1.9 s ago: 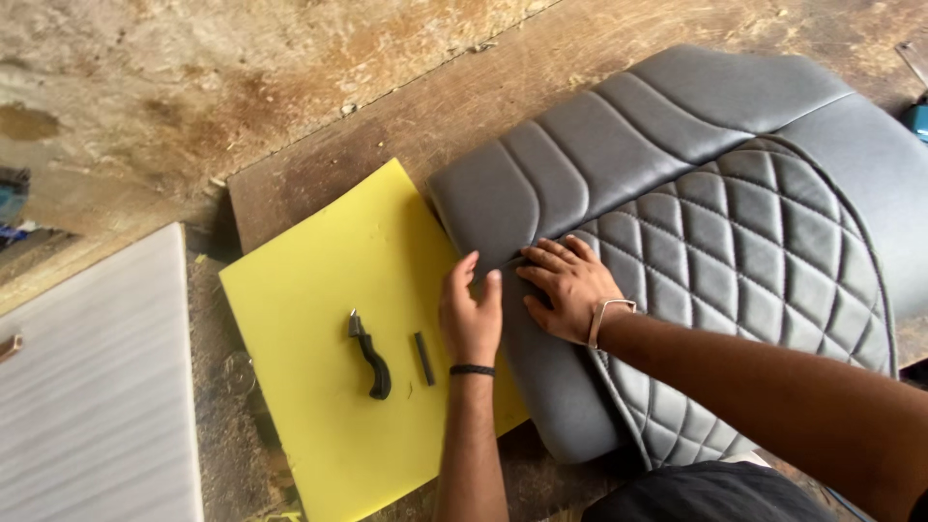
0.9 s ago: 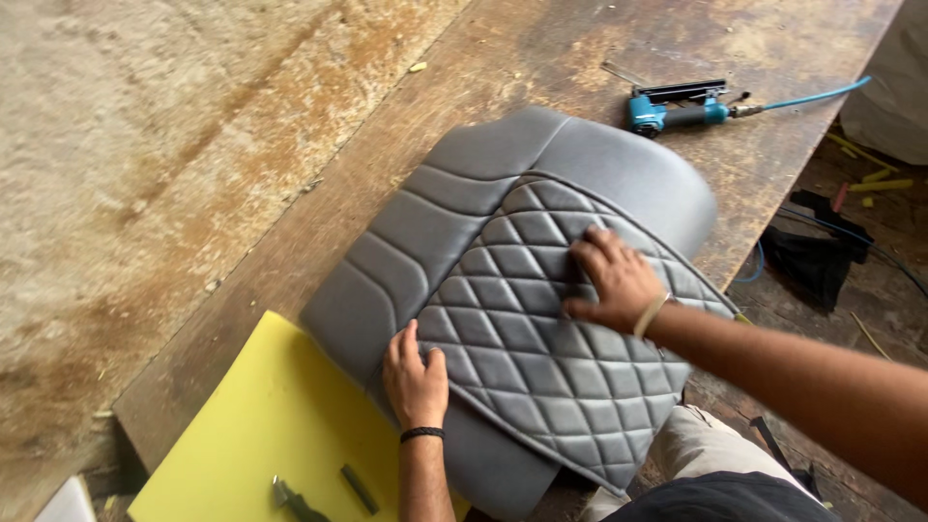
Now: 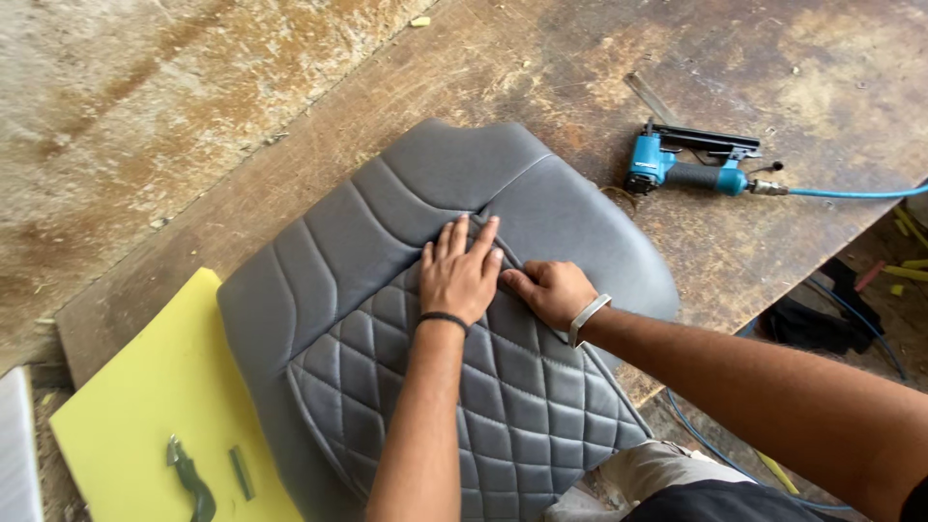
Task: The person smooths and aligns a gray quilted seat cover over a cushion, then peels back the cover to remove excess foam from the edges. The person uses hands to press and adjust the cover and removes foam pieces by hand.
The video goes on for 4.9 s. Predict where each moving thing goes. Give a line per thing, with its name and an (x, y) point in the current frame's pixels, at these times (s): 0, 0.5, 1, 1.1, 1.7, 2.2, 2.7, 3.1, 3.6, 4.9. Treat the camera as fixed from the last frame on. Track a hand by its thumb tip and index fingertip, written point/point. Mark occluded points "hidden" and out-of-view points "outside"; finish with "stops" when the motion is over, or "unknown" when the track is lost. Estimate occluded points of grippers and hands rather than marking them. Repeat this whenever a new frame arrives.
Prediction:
gray quilted seat cushion with cover: (442, 319) (442, 327) (431, 337) (429, 334) (445, 338) (462, 332) (460, 335) (438, 344) (428, 335) (455, 322)
left hand: (497, 250)/(488, 214) (499, 314)/(477, 267) (497, 328)/(471, 279) (497, 328)/(472, 280) (490, 322)/(469, 285) (548, 368)/(494, 339) (473, 379)/(455, 348) (460, 368)/(405, 336) (431, 369)/(385, 331) (355, 447)/(373, 441)
right hand: (507, 273)/(528, 289) (510, 270)/(534, 285) (548, 291)/(567, 310) (548, 292)/(565, 309) (549, 302)/(562, 313) (555, 304)/(569, 311) (554, 305)/(567, 312) (506, 249)/(523, 228) (489, 231)/(513, 250) (492, 221)/(511, 240)

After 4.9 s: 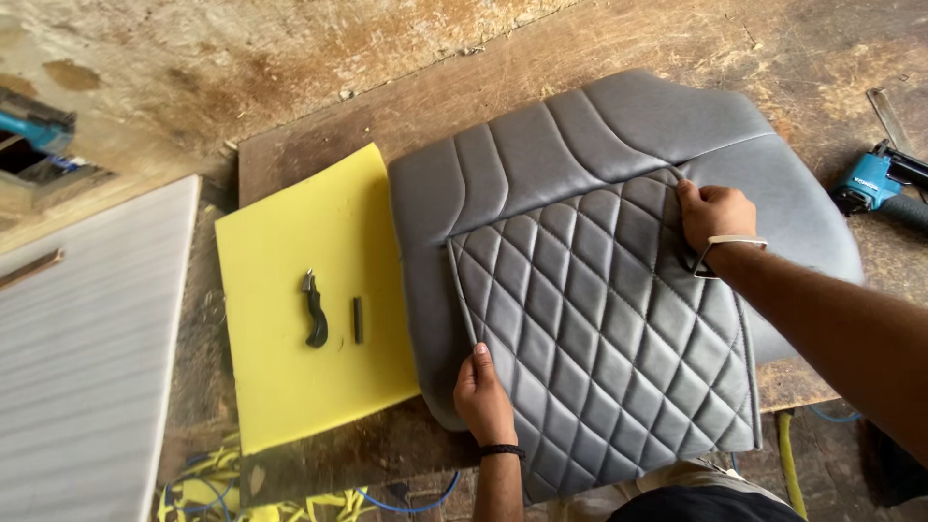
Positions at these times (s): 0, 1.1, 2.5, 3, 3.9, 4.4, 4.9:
gray quilted seat cushion with cover: (609, 268) (600, 287) (598, 277) (608, 273) (622, 280) (618, 262) (593, 255)
left hand: (479, 347)/(489, 351) (500, 395)/(491, 394) (695, 213)/(683, 173) (755, 371)/(748, 275) (728, 394)/(743, 319) (737, 395)/(751, 317) (502, 217)/(478, 183)
right hand: (681, 183)/(687, 210) (737, 382)/(748, 377) (711, 392)/(716, 390) (706, 394)/(713, 387) (742, 334)/(735, 313) (624, 229)/(640, 179) (612, 220)/(622, 175)

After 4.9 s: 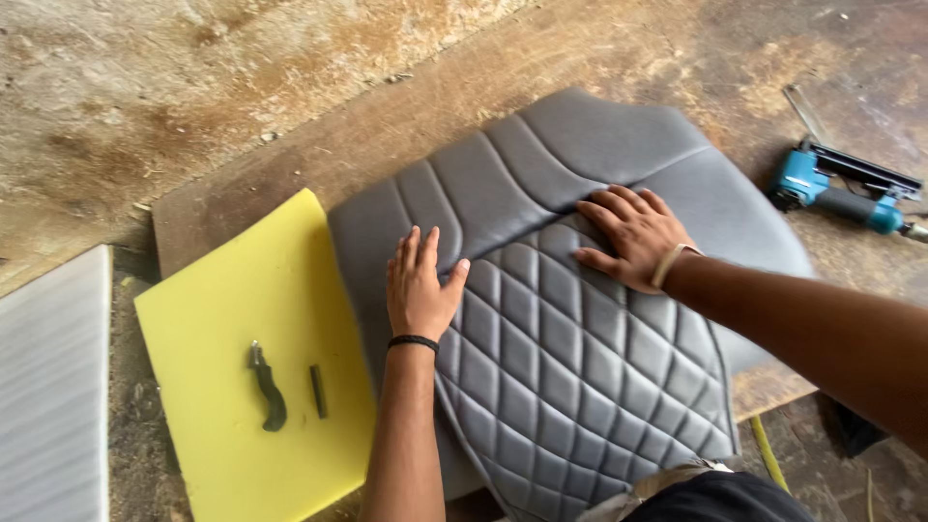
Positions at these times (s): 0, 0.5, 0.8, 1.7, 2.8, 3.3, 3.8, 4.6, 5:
gray quilted seat cushion with cover: (566, 290) (549, 275) (543, 263) (544, 275) (540, 311) (562, 310) (565, 312) (557, 304) (570, 309)
left hand: (464, 262)/(432, 228) (473, 251)/(455, 206) (477, 190)/(455, 157) (452, 156)/(440, 180) (495, 251)/(468, 214) (540, 255)/(496, 224) (600, 269)/(558, 229) stops
right hand: (579, 252)/(582, 200) (530, 234)/(544, 186) (487, 185)/(491, 147) (478, 135)/(503, 145) (555, 288)/(560, 239) (612, 311)/(654, 246) (633, 302)/(657, 234) (600, 197)/(630, 175) (672, 296)/(691, 285)

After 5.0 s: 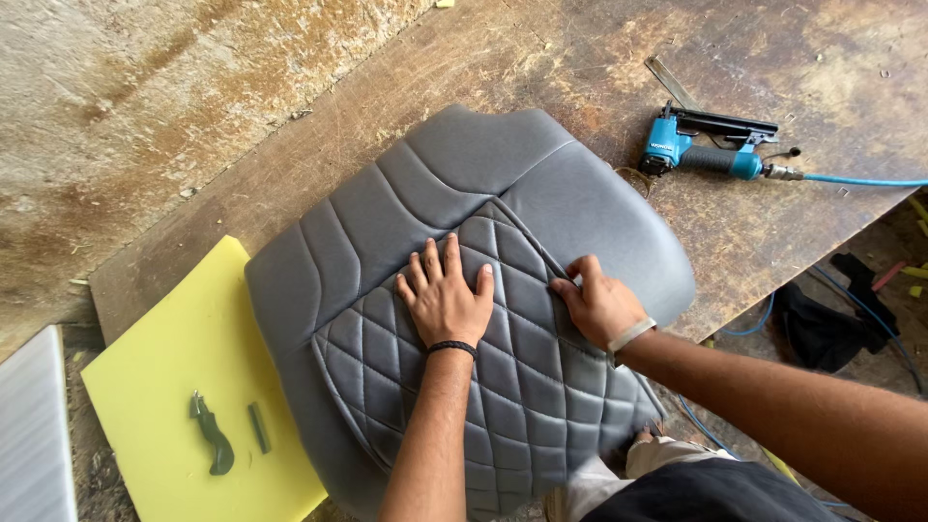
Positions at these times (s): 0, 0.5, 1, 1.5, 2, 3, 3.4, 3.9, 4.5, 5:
gray quilted seat cushion with cover: (464, 304) (473, 294) (475, 299) (481, 306) (477, 294) (406, 243) (299, 75) outside outside (196, 6)
left hand: (487, 266)/(448, 233) (541, 219)/(512, 185) (558, 286)/(540, 246) (564, 290)/(544, 251) (595, 343)/(560, 298) (478, 173)/(444, 92) outside outside outside outside
right hand: (554, 280)/(575, 266) (568, 283)/(579, 263) (567, 287)/(576, 266) (610, 402)/(620, 393) (598, 371)/(603, 355) (569, 212)/(559, 210) outside outside outside outside/(337, 13)

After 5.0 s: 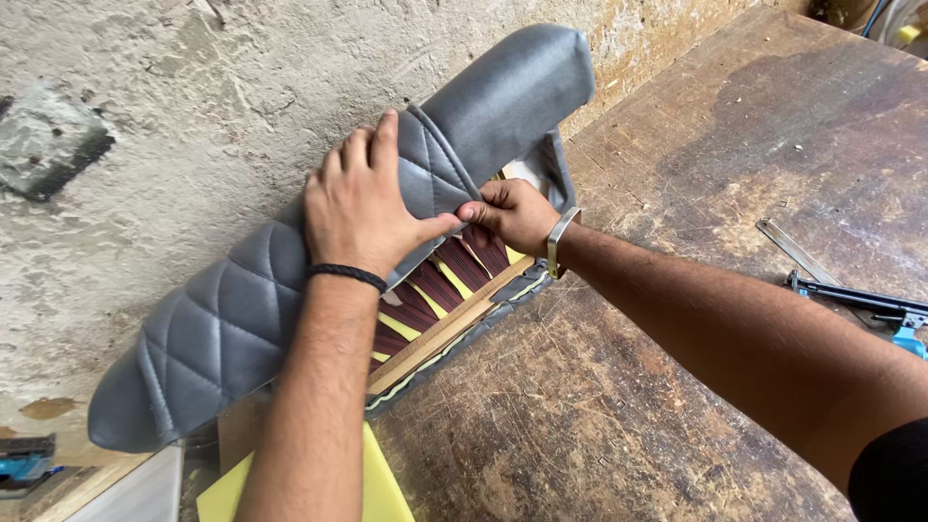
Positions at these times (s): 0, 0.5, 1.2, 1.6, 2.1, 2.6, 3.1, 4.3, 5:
gray quilted seat cushion with cover: (355, 254) (374, 295) (564, 451) (623, 510) (613, 493) (608, 499) (593, 489) (615, 434) (607, 451)
large metal tailor's scissors: (787, 361) (787, 361) (787, 361) (787, 361) (787, 361) hidden hidden (722, 317) (679, 285)
left hand: (454, 226)/(381, 110) (491, 267)/(421, 167) (703, 414)/(706, 355) outside outside outside (506, 478)/(474, 451) (637, 381)/(583, 358) (646, 425)/(599, 393)
right hand: (462, 211)/(468, 225) (497, 249)/(510, 265) (778, 394)/(766, 383) (881, 437)/(867, 427) (820, 477)/(816, 410) (599, 471)/(580, 408) (568, 477)/(558, 418) (759, 347)/(754, 341) (680, 327)/(697, 336)

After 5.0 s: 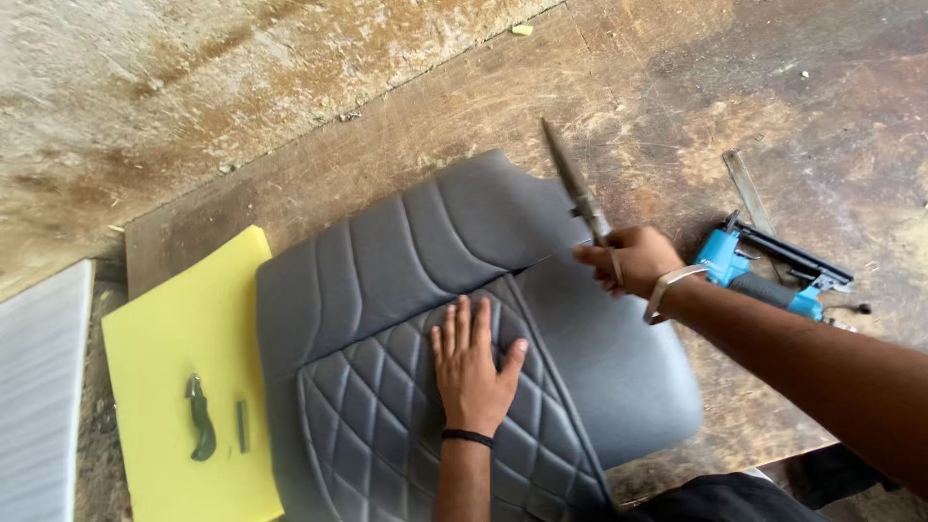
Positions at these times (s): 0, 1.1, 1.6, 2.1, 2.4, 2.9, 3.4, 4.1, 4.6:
gray quilted seat cushion with cover: (464, 355) (387, 356) (389, 360) (407, 383) (432, 373) (454, 375) (421, 390) (409, 405) (415, 406)
large metal tailor's scissors: (586, 206) (241, 336) (212, 341) stops
left hand: (509, 338)/(475, 301) (259, 339)/(239, 332) (251, 323)/(222, 310) (289, 366)/(288, 342) (321, 432)/(321, 412) (330, 474)/(344, 477) (270, 449)/(274, 427) (328, 389)/(330, 363) (322, 395)/(328, 374)
right hand: (575, 251)/(592, 265) (292, 398)/(285, 352) (300, 396)/(293, 359) (314, 390)/(328, 363) (333, 401)/(335, 354) (325, 405)/(323, 360) (300, 437)/(333, 363) (306, 373)/(328, 360) (322, 417)/(322, 371)

